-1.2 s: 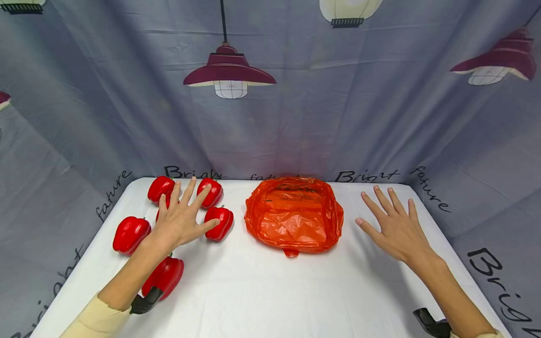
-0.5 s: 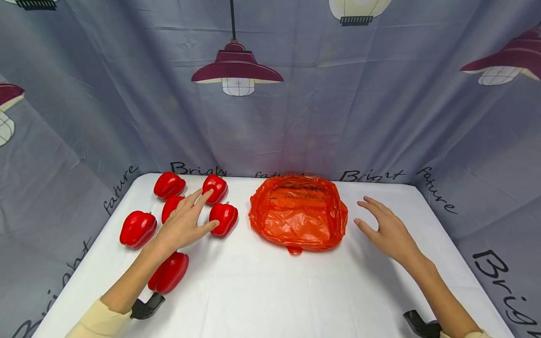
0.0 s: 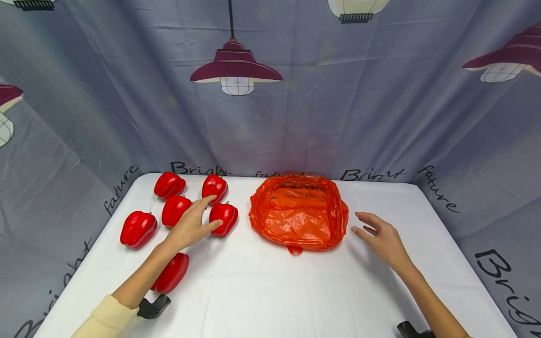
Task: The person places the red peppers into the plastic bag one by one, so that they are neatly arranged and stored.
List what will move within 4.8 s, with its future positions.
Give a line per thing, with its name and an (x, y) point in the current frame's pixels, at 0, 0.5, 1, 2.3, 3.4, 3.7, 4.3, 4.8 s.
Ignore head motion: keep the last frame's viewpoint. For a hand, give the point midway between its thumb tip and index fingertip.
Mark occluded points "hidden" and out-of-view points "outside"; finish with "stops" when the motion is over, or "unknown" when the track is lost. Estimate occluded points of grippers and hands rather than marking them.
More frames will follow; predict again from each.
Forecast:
red bell pepper: (223, 219) (223, 219) (224, 219) (237, 212) (303, 201) (308, 196) (313, 195) (316, 192)
left hand: (224, 209) (225, 210) (226, 211) (243, 207) (311, 194) (316, 191) (319, 190) (321, 188)
right hand: (361, 222) (353, 230) (348, 229) (347, 233) stops

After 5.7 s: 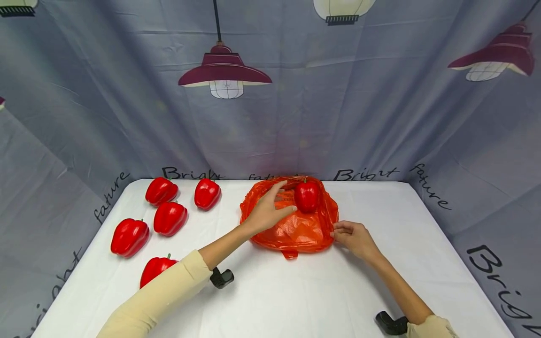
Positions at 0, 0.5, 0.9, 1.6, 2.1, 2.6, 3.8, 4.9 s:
red bell pepper: (158, 275) (158, 275) (158, 275) (161, 266) (162, 264) (182, 247) (274, 198) (281, 193)
left hand: (298, 195) (247, 210) (192, 233) (170, 257) (169, 258) (187, 242) (282, 193) (289, 186)

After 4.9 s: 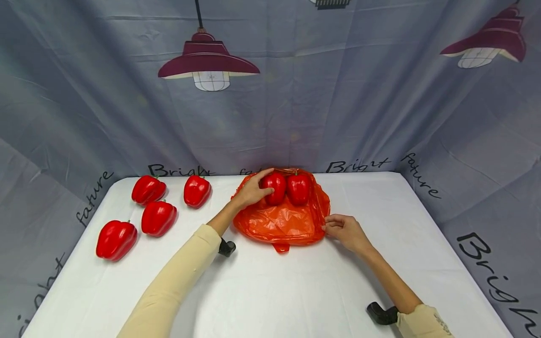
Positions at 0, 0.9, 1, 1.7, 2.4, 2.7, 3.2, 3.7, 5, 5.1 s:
red bell pepper: (116, 240) (116, 240) (116, 240) (116, 240) (116, 240) (116, 240) (115, 242) (116, 244) (166, 201) (178, 198)
left hand: (281, 180) (234, 178) (225, 179) (159, 201) (112, 226) (114, 230) (120, 232) (122, 233) (168, 190) (180, 187)

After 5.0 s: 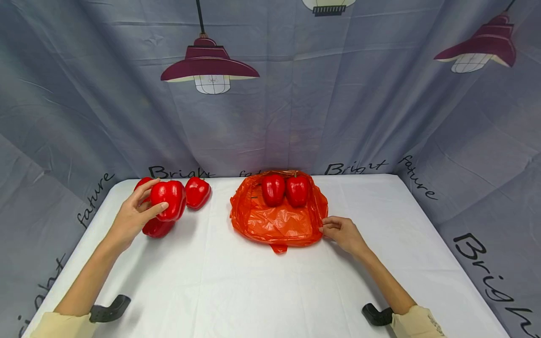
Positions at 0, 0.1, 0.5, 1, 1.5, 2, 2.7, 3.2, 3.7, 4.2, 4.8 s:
red bell pepper: (167, 200) (179, 197) (210, 189) (239, 185) (248, 188) (249, 189) stops
left hand: (169, 191) (180, 188) (213, 181) (243, 178) (253, 180) (255, 182) (257, 183) (253, 185) (228, 186) (185, 194) (160, 211)

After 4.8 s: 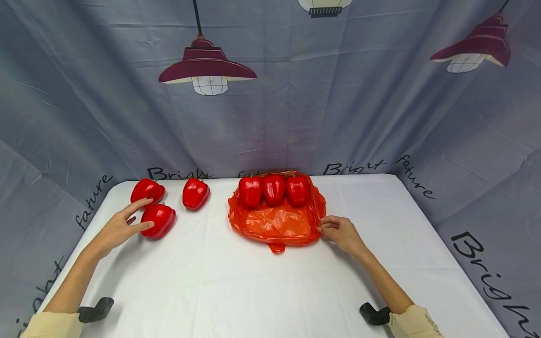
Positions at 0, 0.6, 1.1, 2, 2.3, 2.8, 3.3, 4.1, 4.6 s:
red bell pepper: (158, 221) (158, 221) (158, 223) (220, 205) (252, 208) (282, 212) (295, 217) stops
left hand: (159, 212) (162, 211) (168, 213) (229, 198) (264, 200) (296, 205) (308, 210) (312, 210) (303, 208)

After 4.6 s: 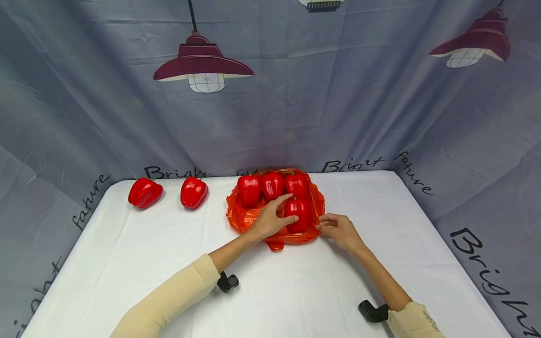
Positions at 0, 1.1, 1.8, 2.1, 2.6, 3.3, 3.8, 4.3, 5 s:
red bell pepper: (194, 192) (194, 192) (194, 192) (194, 192) (195, 193) (203, 197) (226, 196) (256, 210) (270, 216)
left hand: (302, 205) (205, 181) (197, 182) (198, 184) (203, 188) (211, 190) (234, 189) (265, 203) (279, 209)

